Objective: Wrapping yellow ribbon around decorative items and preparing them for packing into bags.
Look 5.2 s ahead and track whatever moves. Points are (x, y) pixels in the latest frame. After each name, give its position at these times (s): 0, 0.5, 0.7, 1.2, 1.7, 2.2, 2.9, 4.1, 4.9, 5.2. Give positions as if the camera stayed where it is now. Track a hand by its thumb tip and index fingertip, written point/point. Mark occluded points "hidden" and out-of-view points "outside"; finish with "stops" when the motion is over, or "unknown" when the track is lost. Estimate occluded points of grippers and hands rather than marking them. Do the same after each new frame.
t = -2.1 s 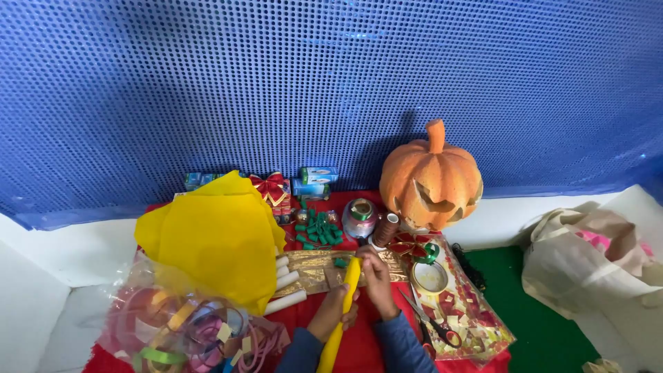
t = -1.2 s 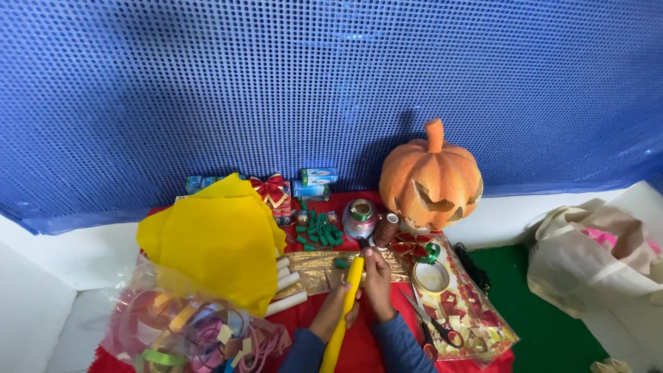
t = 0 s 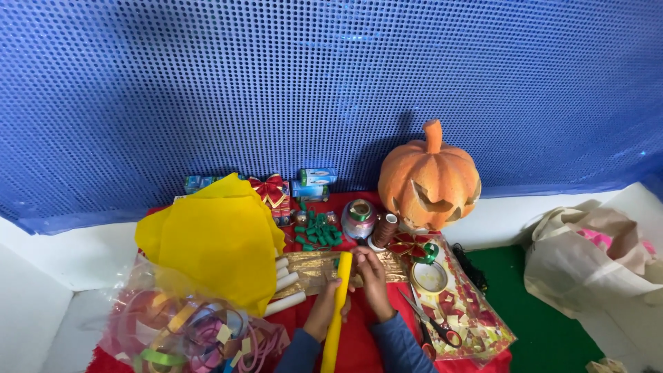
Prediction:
yellow fabric-wrapped tube: (337, 315) (343, 311) (342, 311) (339, 265) (342, 258) (350, 261) (352, 262) (351, 259) (371, 260) (369, 262)
left hand: (339, 280)/(354, 292) (349, 279)/(351, 278) (346, 277)/(350, 283) (306, 268)/(316, 266) (319, 270)/(319, 258) (331, 273)/(330, 263) (333, 277)/(333, 266) (327, 273)/(335, 267) (331, 272)/(338, 268) (329, 271)/(346, 273)
right hand: (359, 255)/(351, 253) (349, 259)/(346, 247) (350, 259)/(347, 247) (361, 261)/(354, 249) (348, 267)/(346, 251) (349, 263)/(350, 258) (356, 259)/(355, 257) (348, 266)/(353, 253) (371, 268)/(362, 250) (372, 266)/(358, 243)

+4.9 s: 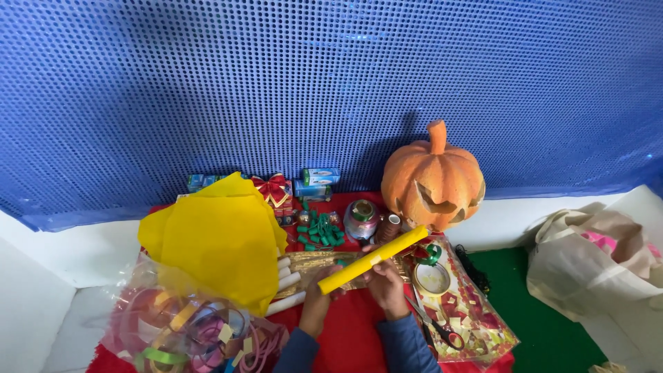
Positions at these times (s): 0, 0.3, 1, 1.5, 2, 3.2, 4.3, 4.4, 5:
yellow fabric-wrapped tube: (374, 259) (372, 261) (359, 279) (362, 288) (352, 305) (346, 314) (340, 312) stops
left hand: (333, 270)/(341, 267) (332, 270)/(348, 272) (358, 291)/(357, 294) (361, 298)/(360, 301) (360, 289)/(363, 297) (356, 283)/(361, 293) (346, 278)/(349, 288) stops
right hand: (373, 267)/(365, 250) (375, 266)/(361, 242) (362, 266)/(355, 244) (372, 255)/(362, 244) (359, 260)/(356, 245) (355, 259)/(344, 257) (363, 265)/(347, 260) (363, 266)/(347, 260) (356, 266)/(345, 266)

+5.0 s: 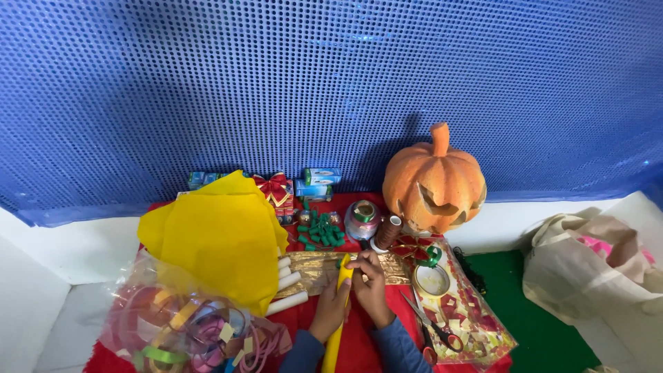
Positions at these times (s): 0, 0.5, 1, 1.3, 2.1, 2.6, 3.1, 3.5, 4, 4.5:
left hand: (347, 280)/(352, 287) (349, 280)/(356, 284) (352, 282)/(357, 294) (355, 285)/(360, 296) (352, 281)/(360, 288) (356, 286)/(359, 297) (351, 282)/(359, 286) (350, 283)/(360, 293) (350, 283)/(359, 292) (347, 285)/(359, 299)
right hand: (356, 267)/(346, 267) (360, 266)/(352, 268) (358, 267)/(350, 271) (359, 269)/(354, 275) (361, 272)/(353, 271) (361, 269)/(356, 277) (365, 268)/(360, 259) (358, 271)/(354, 259) (367, 261)/(360, 251) (364, 262)/(351, 263)

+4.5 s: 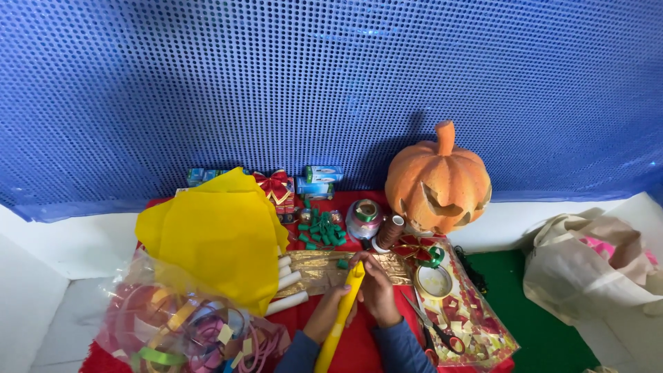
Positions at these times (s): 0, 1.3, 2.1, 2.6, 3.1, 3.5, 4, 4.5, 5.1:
left hand: (349, 286)/(361, 301) (349, 281)/(354, 279) (355, 286)/(359, 293) (350, 284)/(356, 295) (352, 286)/(360, 299) (350, 281)/(360, 282) (353, 286)/(357, 291) (355, 288)/(356, 294) (350, 283)/(360, 283)
right hand: (366, 263)/(353, 264) (354, 278)/(345, 270) (368, 270)/(366, 266) (358, 269)/(345, 268) (361, 274)/(352, 275) (356, 268)/(353, 262) (354, 269)/(356, 264) (352, 271)/(354, 269) (356, 269)/(352, 263)

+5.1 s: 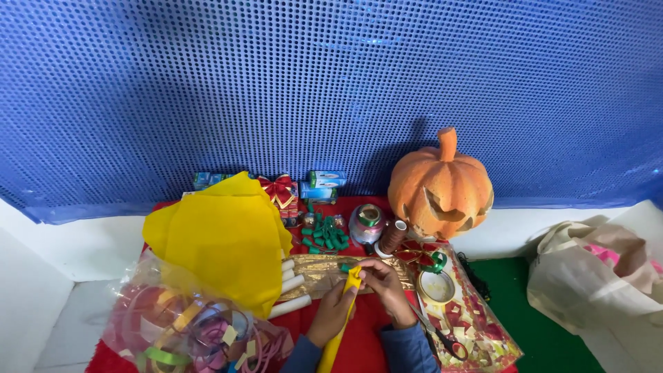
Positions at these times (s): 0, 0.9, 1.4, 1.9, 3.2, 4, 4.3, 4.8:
yellow fabric-wrapped tube: (341, 322) (335, 325) (335, 324) (342, 322) (341, 320) (345, 297) (348, 300) (353, 311)
left hand: (353, 286)/(363, 287) (347, 283)/(356, 292) (347, 283)/(356, 284) (348, 281)/(362, 294) (356, 286)/(361, 300) (365, 296)/(356, 277) (364, 303)/(354, 289) (373, 314)/(365, 301)
right hand: (359, 272)/(355, 266) (353, 290)/(346, 273) (351, 282)/(347, 273) (358, 276)/(359, 269) (363, 277)/(363, 263) (396, 271)/(373, 250) (395, 299)/(379, 279) (380, 340)/(385, 315)

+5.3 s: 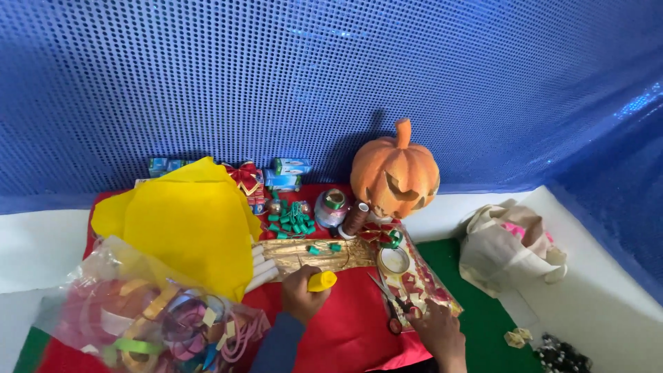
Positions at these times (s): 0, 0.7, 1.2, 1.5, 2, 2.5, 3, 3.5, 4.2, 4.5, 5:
scissors with red and black handles: (395, 300) (396, 304) (394, 308) (411, 315) (414, 312) (399, 314) (431, 285) (401, 297) (407, 261) (390, 253) (400, 258)
left hand: (326, 279)/(319, 275) (329, 279)/(322, 276) (329, 280)/(322, 276) (328, 281)/(323, 276) (328, 281)/(321, 276) (330, 282)/(322, 277) (333, 286)/(326, 279) (337, 284)/(326, 278) (344, 287)/(328, 284) (341, 282)/(326, 282) (344, 288)/(327, 286)
right hand: (408, 312)/(427, 301) (396, 323)/(407, 298) (395, 331)/(404, 299) (409, 331)/(439, 282) (414, 319)/(450, 278) (405, 319)/(431, 279) (467, 275)/(448, 249) (451, 290)/(448, 300) (445, 278)/(418, 275) (415, 263)/(399, 262) (442, 269)/(418, 266)

